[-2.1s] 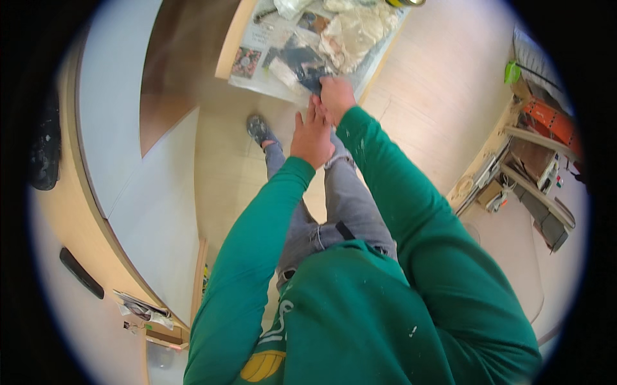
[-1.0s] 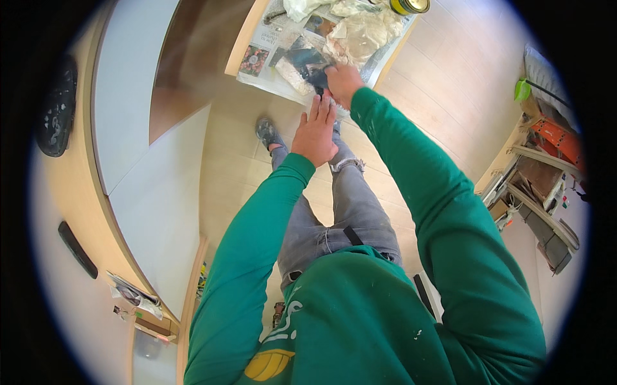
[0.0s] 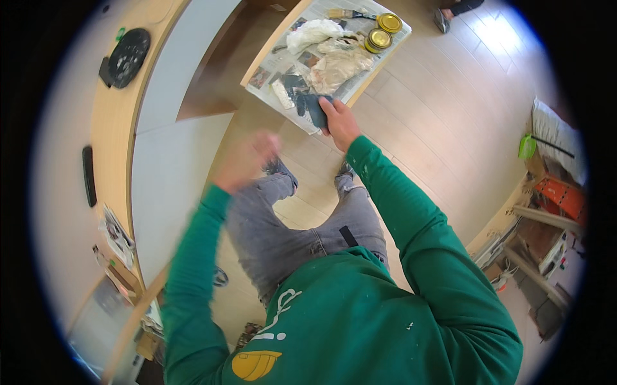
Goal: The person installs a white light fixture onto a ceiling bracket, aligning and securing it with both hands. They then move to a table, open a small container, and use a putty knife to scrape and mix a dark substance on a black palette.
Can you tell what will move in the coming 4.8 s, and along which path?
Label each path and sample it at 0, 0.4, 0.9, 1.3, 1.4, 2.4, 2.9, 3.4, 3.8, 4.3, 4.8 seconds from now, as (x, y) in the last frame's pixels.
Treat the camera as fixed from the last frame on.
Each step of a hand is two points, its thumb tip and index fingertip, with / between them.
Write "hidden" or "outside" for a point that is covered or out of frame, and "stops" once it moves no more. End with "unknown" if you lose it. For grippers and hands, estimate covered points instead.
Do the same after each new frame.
dark blue-gray putty scraper: (316, 109) (280, 107) (299, 109) (298, 107) (298, 106) (270, 93) (296, 103) (297, 107) (296, 99) stops
left hand: (273, 144)/(277, 150) (282, 92)/(285, 109) (299, 96)/(295, 111) (299, 94)/(293, 110) (298, 90)/(295, 106) (264, 87)/(272, 98) (294, 95)/(291, 108) (292, 95)/(288, 112) (291, 87)/(288, 104) (292, 79)/(289, 96) (295, 86)/(294, 102)
right hand: (322, 98)/(317, 110) (287, 93)/(284, 105) (307, 99)/(309, 107) (305, 96)/(310, 105) (305, 90)/(308, 100) (304, 83)/(312, 85) (300, 91)/(303, 105) (299, 92)/(308, 100) (299, 88)/(308, 95) (301, 84)/(309, 92) (301, 84)/(309, 93)

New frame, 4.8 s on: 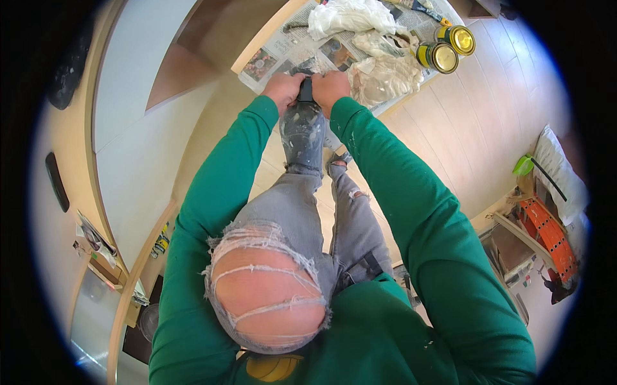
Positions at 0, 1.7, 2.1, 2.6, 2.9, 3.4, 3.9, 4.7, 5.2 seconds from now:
dark blue-gray putty scraper: (306, 90) (315, 89) (317, 99) (321, 95) (312, 93) (307, 91) (339, 69) (359, 118) (313, 102)
left hand: (307, 74)/(300, 92) (320, 79)/(302, 88) (322, 84)/(304, 93) (324, 77)/(305, 87) (314, 79)/(299, 89) (309, 77)/(293, 86) (313, 76)/(299, 82) (306, 82)/(292, 80) (313, 88)/(303, 105)
right hand: (315, 75)/(322, 85) (325, 80)/(325, 93) (326, 86)/(327, 97) (330, 84)/(328, 95) (320, 84)/(321, 95) (314, 81)/(316, 91) (351, 57)/(347, 69) (367, 108)/(363, 121) (324, 89)/(319, 103)

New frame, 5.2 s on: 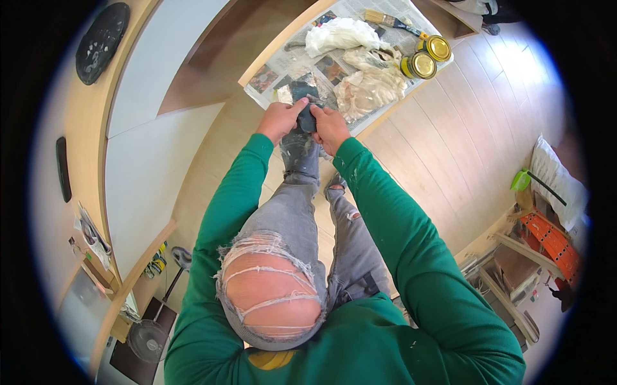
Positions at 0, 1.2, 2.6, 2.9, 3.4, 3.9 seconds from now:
dark blue-gray putty scraper: (307, 116) (306, 118) (317, 114) (340, 140) (331, 131) (305, 109)
left hand: (306, 103)/(297, 120) (306, 100)/(296, 111) (317, 97)/(306, 106) (317, 107)/(300, 99) (290, 90)/(282, 97) (303, 98)/(293, 109)
right hand: (316, 104)/(312, 117) (314, 105)/(321, 115) (325, 107)/(323, 119) (348, 129)/(340, 139) (337, 120)/(334, 131) (311, 102)/(316, 106)

